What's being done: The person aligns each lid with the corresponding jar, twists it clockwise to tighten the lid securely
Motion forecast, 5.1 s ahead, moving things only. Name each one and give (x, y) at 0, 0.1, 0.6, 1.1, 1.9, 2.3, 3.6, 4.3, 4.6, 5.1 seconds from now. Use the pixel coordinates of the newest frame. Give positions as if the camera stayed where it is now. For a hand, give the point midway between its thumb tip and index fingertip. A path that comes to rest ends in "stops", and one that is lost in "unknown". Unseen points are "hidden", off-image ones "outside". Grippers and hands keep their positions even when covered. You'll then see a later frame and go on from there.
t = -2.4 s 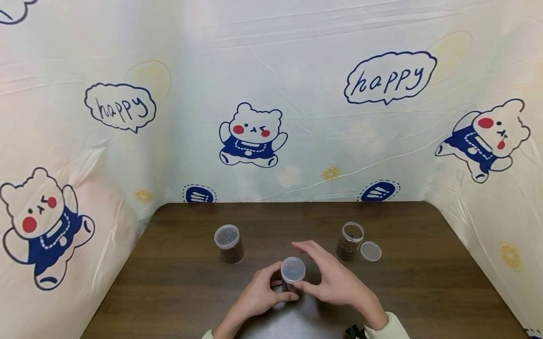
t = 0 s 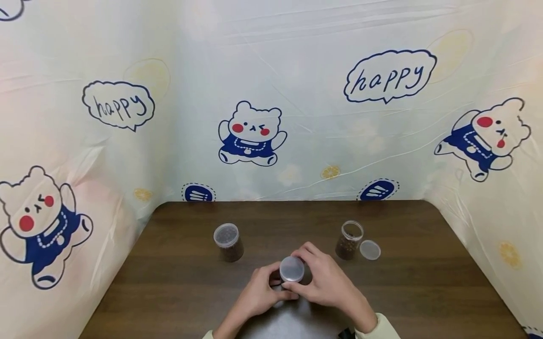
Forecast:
clear jar with dark contents: (289, 280) (289, 279) (289, 280) (289, 282) (290, 269) (292, 253) (299, 240) stops
round translucent plastic lid: (292, 268) (292, 268) (292, 270) (292, 271) (291, 259) (294, 243) (301, 230) stops
left hand: (289, 283) (289, 282) (288, 284) (289, 286) (288, 271) (289, 257) (294, 243) (293, 245) (293, 244) (292, 239)
right hand: (279, 273) (279, 273) (279, 275) (280, 279) (282, 263) (284, 249) (293, 235) stops

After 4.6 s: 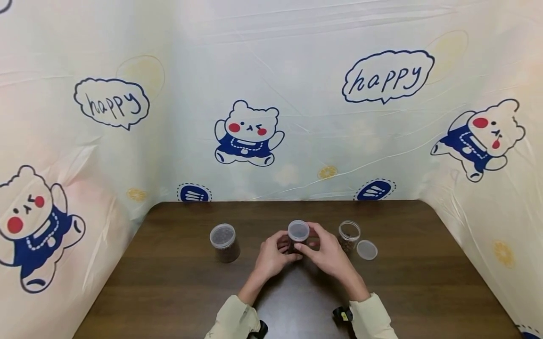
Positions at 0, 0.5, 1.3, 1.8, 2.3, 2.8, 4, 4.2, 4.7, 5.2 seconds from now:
clear jar with brown beans: (348, 238) (348, 238) (348, 238) (348, 238) (348, 238) (348, 238) (347, 239) (347, 239) (349, 242) (337, 249)
left hand: (290, 245) (289, 240) (294, 232) (318, 233) (336, 236) (340, 239) (342, 240) (342, 240) (345, 243) (333, 252)
right hand: (291, 236) (294, 234) (320, 231) (355, 224) (366, 226) (362, 236) (358, 249) (357, 248) (356, 244) (349, 248)

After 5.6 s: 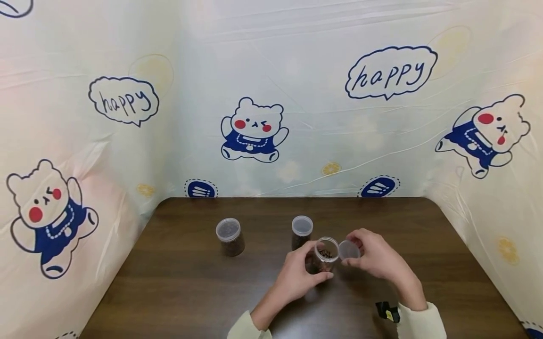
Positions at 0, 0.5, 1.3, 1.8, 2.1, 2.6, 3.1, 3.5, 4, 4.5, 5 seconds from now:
clear jar with brown beans: (322, 257) (302, 269) (302, 271) stops
round translucent plastic lid: (349, 250) (328, 272) (325, 277) (325, 277) (326, 272) (331, 257) (331, 254) (321, 255) (308, 259) stops
left hand: (321, 261) (302, 273) (300, 275) stops
right hand: (336, 254) (318, 274) (314, 282) (316, 282) (316, 274) (316, 260) (314, 257) (305, 257) (292, 263) stops

